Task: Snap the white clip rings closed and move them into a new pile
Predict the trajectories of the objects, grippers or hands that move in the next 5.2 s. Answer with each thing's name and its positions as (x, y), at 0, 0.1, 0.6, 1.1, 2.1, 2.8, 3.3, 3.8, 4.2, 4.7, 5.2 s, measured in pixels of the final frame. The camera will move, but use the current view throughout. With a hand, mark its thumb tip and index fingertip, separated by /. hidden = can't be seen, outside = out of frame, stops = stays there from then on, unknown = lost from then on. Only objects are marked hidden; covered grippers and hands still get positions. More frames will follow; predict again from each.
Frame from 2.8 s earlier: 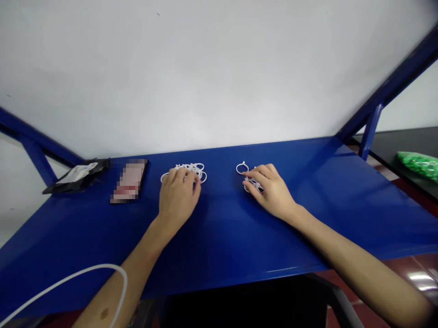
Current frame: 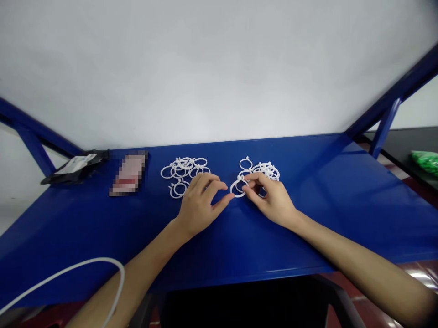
white clip ring: (238, 189) (237, 193) (238, 200) (239, 200) hidden hidden hidden hidden hidden hidden hidden
white clip ring: (196, 171) (196, 171) (196, 171) (196, 171) (235, 196) (236, 199) (237, 207) (262, 173) hidden hidden hidden
white clip ring: (203, 172) (203, 172) (203, 172) (203, 172) (203, 172) (203, 172) (203, 172) (200, 175) (237, 193) (242, 199) (241, 211)
left hand: (230, 192)/(227, 190) (230, 192)/(228, 190) (231, 193)/(232, 199) (234, 195)/(232, 198) (240, 206)/(236, 206) (235, 198)/(232, 202) (233, 201)/(229, 211) (206, 180)/(202, 177) (232, 197)/(231, 198) (232, 195)/(226, 199) (236, 198)/(236, 202)
right hand: (245, 188)/(243, 181) (243, 190)/(242, 187) (242, 197)/(242, 201) (243, 197)/(241, 196) (241, 193)/(241, 196) (243, 201)/(239, 199) (241, 206)/(244, 213) (257, 173)/(252, 166) (246, 188)/(242, 179) (244, 192)/(244, 189) (242, 202)/(241, 204)

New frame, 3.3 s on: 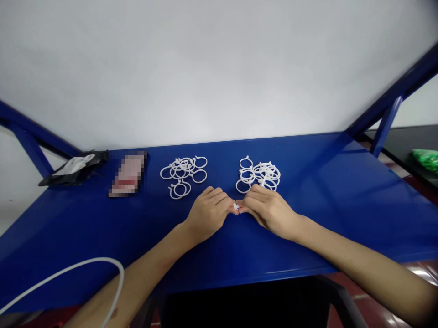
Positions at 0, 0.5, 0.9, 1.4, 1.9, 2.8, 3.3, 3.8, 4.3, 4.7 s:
white clip ring: (237, 208) (262, 173) hidden hidden hidden hidden hidden hidden hidden hidden
white clip ring: (199, 176) (199, 176) (237, 194) (243, 200) (241, 213) (268, 172) hidden hidden hidden hidden
white clip ring: (201, 162) (201, 162) (201, 162) (201, 162) (201, 162) (199, 163) (217, 174) (237, 185) (237, 195) (238, 202)
left hand: (233, 201)/(230, 212) (205, 180)/(202, 178) (233, 197)/(232, 198) (232, 195)/(226, 199) (236, 198)/(237, 202) (204, 175)/(205, 162) (219, 180)/(218, 180) (233, 196)/(228, 200) (230, 192)/(229, 194) (230, 194)/(231, 203)
right hand: (242, 207)/(244, 213) (257, 173)/(252, 165) (247, 188)/(242, 179) (244, 193)/(245, 189) (242, 203)/(242, 205) (261, 168)/(262, 168) (260, 171)/(257, 168) (246, 191)/(243, 189) (245, 195)/(239, 187) (245, 199)/(240, 199)

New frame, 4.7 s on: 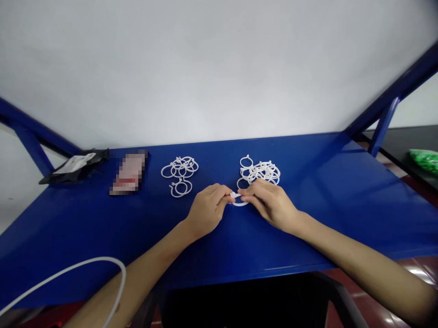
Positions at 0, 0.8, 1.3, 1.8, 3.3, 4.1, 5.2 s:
white clip ring: (239, 200) (267, 170) hidden hidden hidden hidden hidden
white clip ring: (192, 167) (190, 167) (220, 175) (237, 191) (239, 214) (242, 194) (243, 197)
left hand: (231, 192)/(232, 202) (198, 169)/(197, 166) (222, 183)/(223, 183) (234, 197)/(232, 200) (240, 199)/(235, 204) (236, 193)/(235, 200) (232, 193)/(234, 204)
right hand: (245, 197)/(241, 197) (262, 164)/(259, 163) (251, 179)/(245, 174) (245, 190)/(243, 190) (243, 205)/(244, 211) (245, 190)/(248, 192) (247, 196)/(240, 196)

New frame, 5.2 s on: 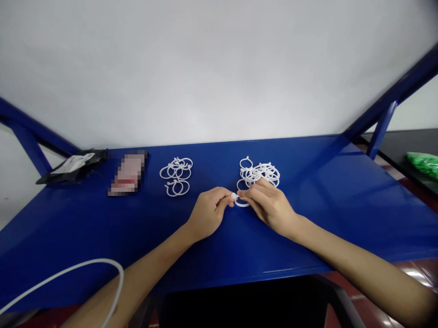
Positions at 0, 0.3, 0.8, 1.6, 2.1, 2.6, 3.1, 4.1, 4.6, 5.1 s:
white clip ring: (242, 200) (241, 203) (264, 169) hidden hidden hidden hidden hidden hidden hidden
white clip ring: (183, 173) (183, 173) (183, 173) (232, 195) (237, 196) (237, 204) (254, 180) hidden hidden hidden
white clip ring: (174, 189) (174, 189) (174, 189) (174, 189) (174, 189) (174, 189) (174, 189) (231, 194) (236, 196) (235, 198)
left hand: (231, 195)/(233, 206) (231, 198)/(234, 209) (188, 166)/(184, 163) (225, 188)/(224, 191) (231, 191)/(232, 193) (230, 198)/(232, 206) (219, 185)/(213, 180) (236, 204)/(233, 212) (231, 193)/(229, 191) (230, 193)/(231, 199)
right hand: (246, 198)/(239, 197) (244, 201)/(237, 202) (262, 166)/(255, 158) (240, 194)/(241, 195) (243, 192)/(239, 189) (243, 204)/(241, 208) (251, 179)/(250, 179) (240, 197)/(241, 198) (245, 195)/(242, 195) (242, 199)/(237, 196)

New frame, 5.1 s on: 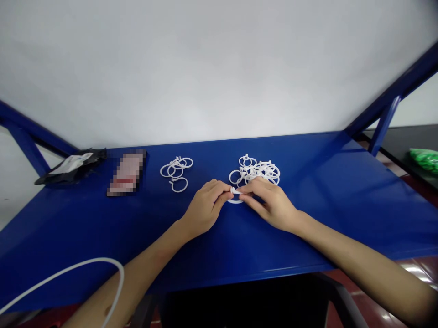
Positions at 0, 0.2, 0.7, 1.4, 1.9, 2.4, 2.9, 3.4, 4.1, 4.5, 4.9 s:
white clip ring: (235, 196) (237, 200) (238, 194) (263, 170) hidden hidden hidden hidden hidden hidden hidden
white clip ring: (186, 162) (186, 162) (186, 162) (214, 170) (237, 193) (237, 201) (237, 208) (270, 169) hidden hidden hidden
white clip ring: (175, 170) (175, 170) (175, 170) (175, 170) (175, 170) (175, 170) (175, 170) (175, 170) (218, 187) (237, 195) (236, 203)
white clip ring: hidden hidden hidden (180, 165) (180, 165) (180, 165) (180, 165) (180, 165) (204, 174) stops
left hand: (231, 192)/(231, 197) (232, 194)/(232, 202) (231, 191)/(228, 192) (213, 176)/(213, 176) (232, 195)/(230, 196) (233, 193)/(234, 199) (234, 197)/(234, 210) (176, 165)/(178, 163) (214, 180)/(212, 185) (232, 193)/(231, 195) (233, 196)/(231, 206)
right hand: (242, 198)/(238, 195) (242, 200)/(239, 201) (245, 193)/(241, 191) (258, 170)/(254, 165) (244, 191)/(244, 190) (242, 199)/(240, 198) (243, 203)/(238, 207) (265, 165)/(259, 158) (242, 193)/(236, 185) (242, 193)/(242, 193) (242, 204)/(241, 206)

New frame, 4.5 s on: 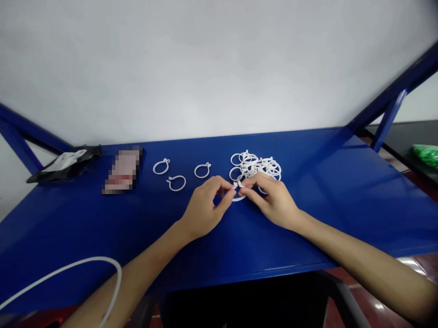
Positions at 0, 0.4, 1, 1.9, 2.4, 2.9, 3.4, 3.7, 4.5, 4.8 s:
white clip ring: (237, 192) (236, 201) (273, 166) hidden hidden hidden hidden hidden hidden hidden
white clip ring: (202, 170) (202, 170) (203, 170) (235, 194) (238, 198) (238, 198) (272, 165) hidden hidden hidden
white clip ring: (177, 183) (177, 183) (177, 183) (177, 183) (177, 183) (177, 183) (200, 179) (218, 176) (235, 192) (237, 198)
left hand: (232, 190)/(231, 193) (233, 194)/(231, 204) (207, 175)/(204, 174) (234, 190)/(234, 194) (233, 196)/(234, 202) (235, 196)/(233, 201) (189, 178)/(191, 172) (220, 183)/(221, 188) (233, 188)/(234, 192) (233, 193)/(235, 202)
right hand: (242, 190)/(242, 190) (243, 202)/(241, 204) (264, 161)/(260, 156) (241, 196)/(242, 193) (242, 199)/(240, 197) (240, 199)/(238, 197) (265, 161)/(262, 154) (251, 180)/(244, 177) (243, 192)/(240, 191) (244, 199)/(240, 199)

